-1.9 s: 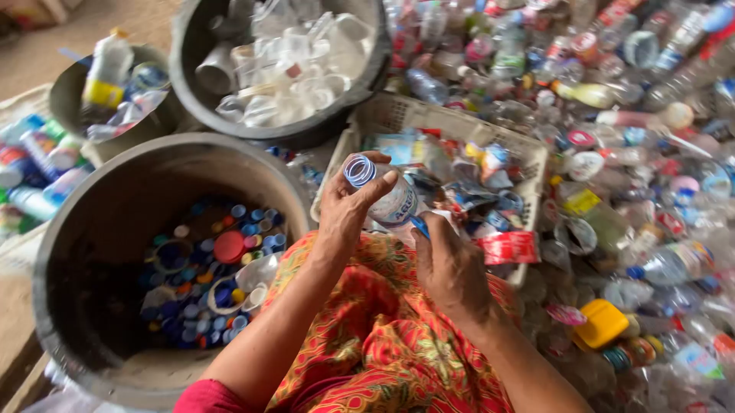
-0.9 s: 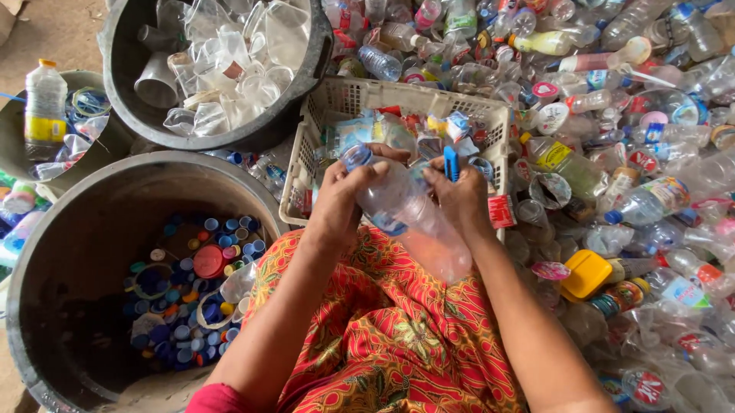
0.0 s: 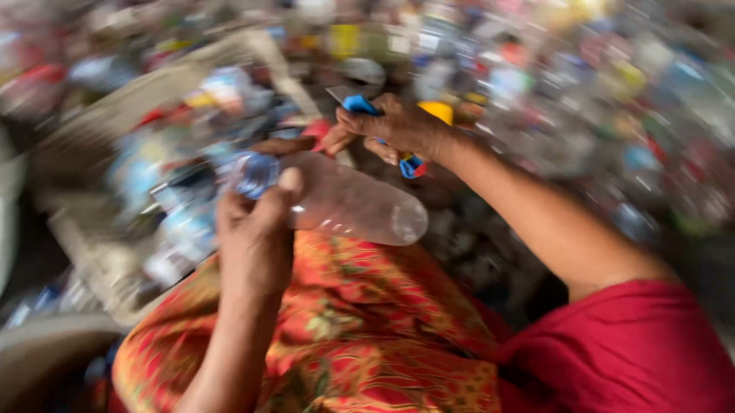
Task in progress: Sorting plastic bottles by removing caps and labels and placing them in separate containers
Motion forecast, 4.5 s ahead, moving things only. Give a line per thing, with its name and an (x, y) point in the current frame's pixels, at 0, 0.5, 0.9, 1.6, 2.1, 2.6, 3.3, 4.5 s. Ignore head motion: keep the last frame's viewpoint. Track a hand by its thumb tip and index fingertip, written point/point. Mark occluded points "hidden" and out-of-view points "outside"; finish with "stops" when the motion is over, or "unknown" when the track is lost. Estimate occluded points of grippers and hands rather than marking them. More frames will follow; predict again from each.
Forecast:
clear plastic water bottle: (339, 201) outside outside hidden hidden hidden hidden hidden
blue utility knife: (379, 128) outside outside (454, 154) (416, 141) (286, 288) (260, 351) (220, 356)
small clear plastic cup: (432, 182) (432, 182) (432, 182) (432, 182) (363, 144) (217, 339) (223, 371) (203, 380)
pink cup rim: (423, 166) (423, 166) (423, 166) (423, 166) (374, 133) (200, 328) (220, 373) (195, 388)
left hand: (302, 166)/(293, 150) outside/(667, 394) (575, 360)/(565, 336) (308, 274)/(326, 264) (303, 286)/(295, 263) (237, 362)/(228, 351) (230, 396)/(184, 368) (198, 405)/(164, 389)
right hand: (332, 110)/(342, 146) outside/(638, 383) (722, 329)/(713, 324) (444, 148)/(457, 164) (388, 132)/(388, 123) (246, 265)/(237, 239) (239, 351)/(208, 318) (178, 387)/(189, 360)

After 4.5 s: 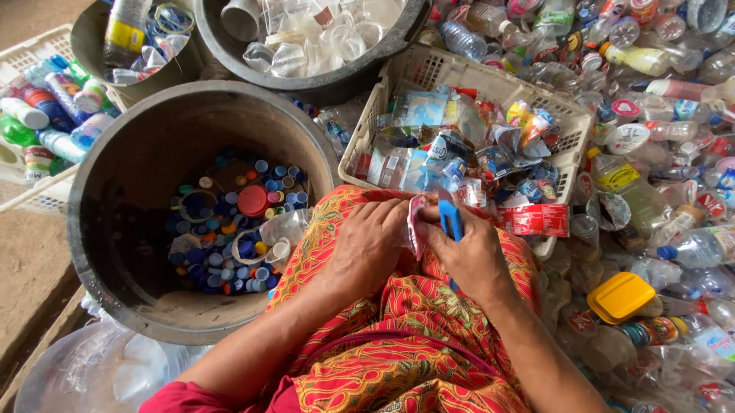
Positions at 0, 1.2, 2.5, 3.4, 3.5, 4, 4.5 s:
blue utility knife: (451, 229) (526, 181) (512, 207) (483, 203) (481, 204) (474, 209) (473, 213)
small clear plastic cup: (411, 227) (471, 173) (459, 220) (456, 208) (456, 209) stops
pink cup rim: (416, 226) (476, 176) (469, 192) (451, 180) (453, 181) (453, 184) (451, 187)
left hand: (396, 235)/(414, 207) (461, 192)/(463, 193) (465, 197)/(460, 202) (444, 195)/(444, 195) (444, 196)/(448, 195) stops
right hand: (422, 216)/(421, 209) (500, 166)/(508, 169) (477, 198)/(477, 192) (470, 205)/(482, 198) (473, 205)/(480, 203) (471, 211)/(471, 204) (468, 215)/(470, 204)

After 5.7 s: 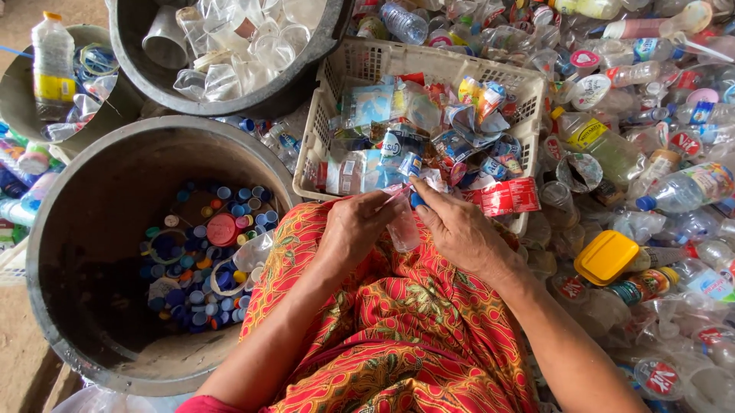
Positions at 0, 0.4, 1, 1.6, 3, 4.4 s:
blue utility knife: (417, 201) (408, 214) (407, 212) (437, 239) (390, 209) (341, 227)
small clear plastic cup: (401, 224) (386, 239) (377, 202) (383, 250) (368, 207) (318, 216)
pink cup rim: (394, 193) (380, 208) (379, 195) (385, 216) (371, 188) (317, 209)
left hand: (396, 209)/(396, 207) (390, 230)/(390, 227) (396, 220)/(388, 219) (381, 232)/(377, 241) (360, 217)/(364, 185) (318, 214)/(317, 214)
right hand: (418, 204)/(409, 177) (414, 220)/(400, 198) (414, 214)/(403, 178) (426, 220)/(403, 202) (401, 215)/(388, 196) (346, 236)/(335, 215)

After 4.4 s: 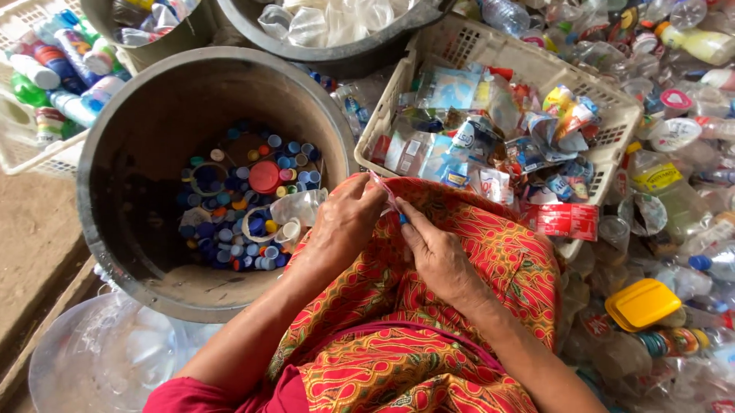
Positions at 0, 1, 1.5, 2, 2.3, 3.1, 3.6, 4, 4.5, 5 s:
blue utility knife: (402, 216) (433, 277) (445, 272) (421, 247) (412, 235) (401, 210) (402, 219) (404, 213) (414, 233) (422, 221)
pink cup rim: (384, 190) (388, 188) (388, 189) (389, 189) (388, 187) (385, 181) (385, 182) (382, 183) (397, 196) (396, 197)
left hand: (384, 196)/(382, 196) (387, 205)/(390, 204) (382, 202)/(387, 196) (387, 198)/(385, 198) (386, 198)/(386, 200) (379, 191)/(384, 192) (382, 195)/(381, 191) (373, 191)/(376, 189) (391, 215)/(399, 198) (385, 215)/(396, 203)
right hand: (407, 227)/(398, 201) (438, 239)/(418, 236) (443, 291)/(444, 248) (425, 262)/(419, 221) (421, 264)/(414, 220) (407, 240)/(406, 192) (406, 239)/(403, 197) (403, 226)/(398, 196) (420, 250)/(413, 212) (427, 223)/(423, 186)

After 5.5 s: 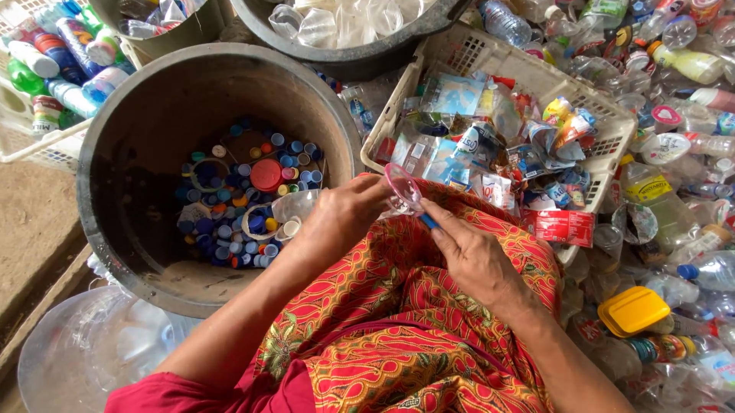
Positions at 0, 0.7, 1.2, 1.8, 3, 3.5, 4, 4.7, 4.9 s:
blue utility knife: (427, 220) (419, 226) (425, 222) (406, 218) (376, 209) (323, 204) (272, 206) (253, 220) (251, 197)
small clear plastic cup: (399, 196) (394, 194) (397, 197) (379, 192) (353, 181) (286, 183) (222, 209) (214, 239) (225, 246)
pink cup rim: (403, 187) (397, 189) (400, 193) (384, 183) (362, 167) (307, 159) (246, 167) (214, 200) (219, 165)
left hand: (388, 201)/(399, 192) (390, 219)/(397, 213) (395, 213)/(395, 216) (359, 200)/(370, 189) (354, 194)/(351, 198) (297, 188)/(293, 194) (239, 213)/(240, 216) (211, 237)/(213, 239) (213, 240)/(219, 244)
right hand: (443, 229)/(422, 200) (421, 235)/(414, 195) (428, 234)/(422, 192) (416, 229)/(402, 198) (379, 221)/(372, 184) (328, 219)/(313, 182) (285, 216)/(270, 188) (262, 229)/(234, 211) (254, 202)/(232, 182)

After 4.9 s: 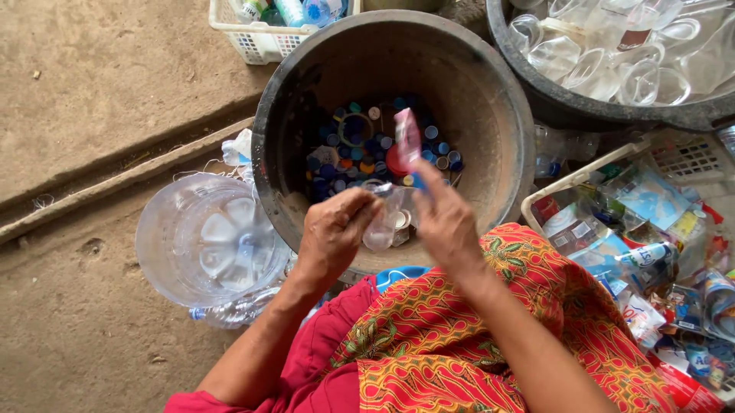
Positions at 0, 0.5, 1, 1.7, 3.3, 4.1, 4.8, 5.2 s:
blue utility knife: (418, 182) (455, 187) (663, 105) outside (709, 120) outside outside (672, 362)
small clear plastic cup: (384, 216) (419, 176) (625, 94) hidden hidden hidden hidden hidden
pink cup rim: (407, 140) hidden hidden hidden (354, 160) stops
clear cup with blue-green lid: hidden hidden hidden hidden hidden hidden outside (628, 347)
left hand: (378, 205)/(379, 210) (425, 189)/(422, 184) (607, 115)/(626, 78) (616, 151)/(622, 137) (639, 115)/(646, 90) (515, 87)/(518, 86) (616, 259)/(627, 245) (631, 337)/(633, 318)
right hand: (418, 189)/(410, 160) (423, 211)/(430, 181) (644, 83)/(641, 106) outside (691, 110)/(701, 102) outside outside (661, 349)/(661, 339)

